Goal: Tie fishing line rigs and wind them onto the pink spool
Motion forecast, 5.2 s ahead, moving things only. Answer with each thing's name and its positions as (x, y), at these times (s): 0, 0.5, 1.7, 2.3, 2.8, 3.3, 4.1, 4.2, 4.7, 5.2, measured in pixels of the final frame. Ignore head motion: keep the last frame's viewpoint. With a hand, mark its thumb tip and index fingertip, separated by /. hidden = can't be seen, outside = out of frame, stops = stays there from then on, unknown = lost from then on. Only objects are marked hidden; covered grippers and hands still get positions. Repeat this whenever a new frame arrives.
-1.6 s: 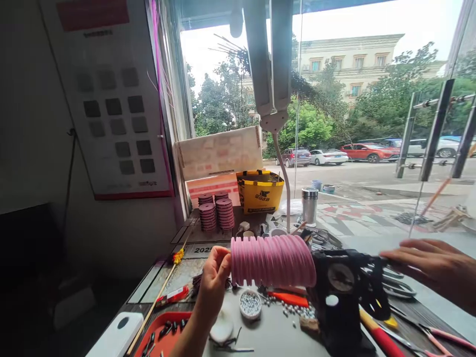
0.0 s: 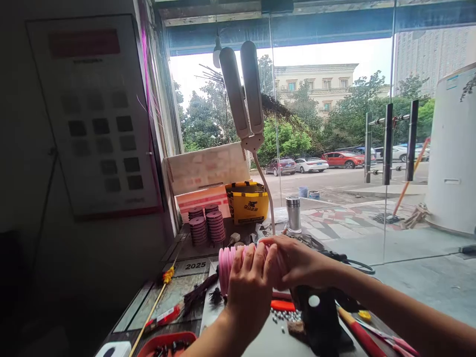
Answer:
left hand: (268, 269)/(274, 247) (266, 271)/(276, 248) (281, 265)/(286, 248) (296, 278)/(291, 250) (224, 257)/(222, 284) (221, 259)/(222, 283) (262, 273)/(270, 248) (263, 275)/(270, 247) (264, 277)/(272, 250) (216, 261)/(219, 291)
right hand: (281, 288)/(259, 247) (272, 253)/(264, 251) (271, 238)/(277, 254) (270, 241)/(268, 252) (359, 300)/(361, 320) (370, 296)/(400, 327) (251, 238)/(262, 250) (250, 241)/(264, 249) (248, 244)/(259, 252) (249, 286)/(244, 260)

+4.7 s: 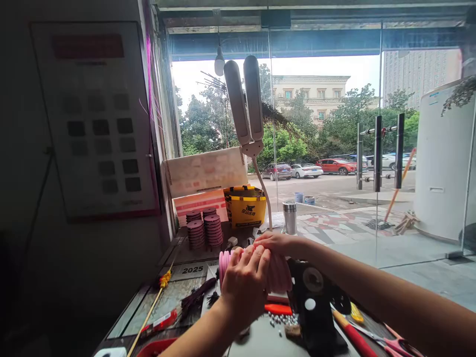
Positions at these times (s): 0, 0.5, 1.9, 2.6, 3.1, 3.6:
pink ribbed spool: (254, 272) (251, 276) (254, 275) (254, 278) (257, 283) (255, 283)
left hand: (263, 279)/(271, 253) (217, 264)/(218, 294) (253, 281)/(257, 264) (221, 265)/(221, 292) (218, 267)/(223, 294) (218, 267)/(225, 296)
right hand: (247, 247)/(258, 255) (249, 288)/(244, 262) (240, 249)/(256, 257) (247, 301)/(247, 275) (237, 255)/(256, 265) (248, 297)/(245, 263)

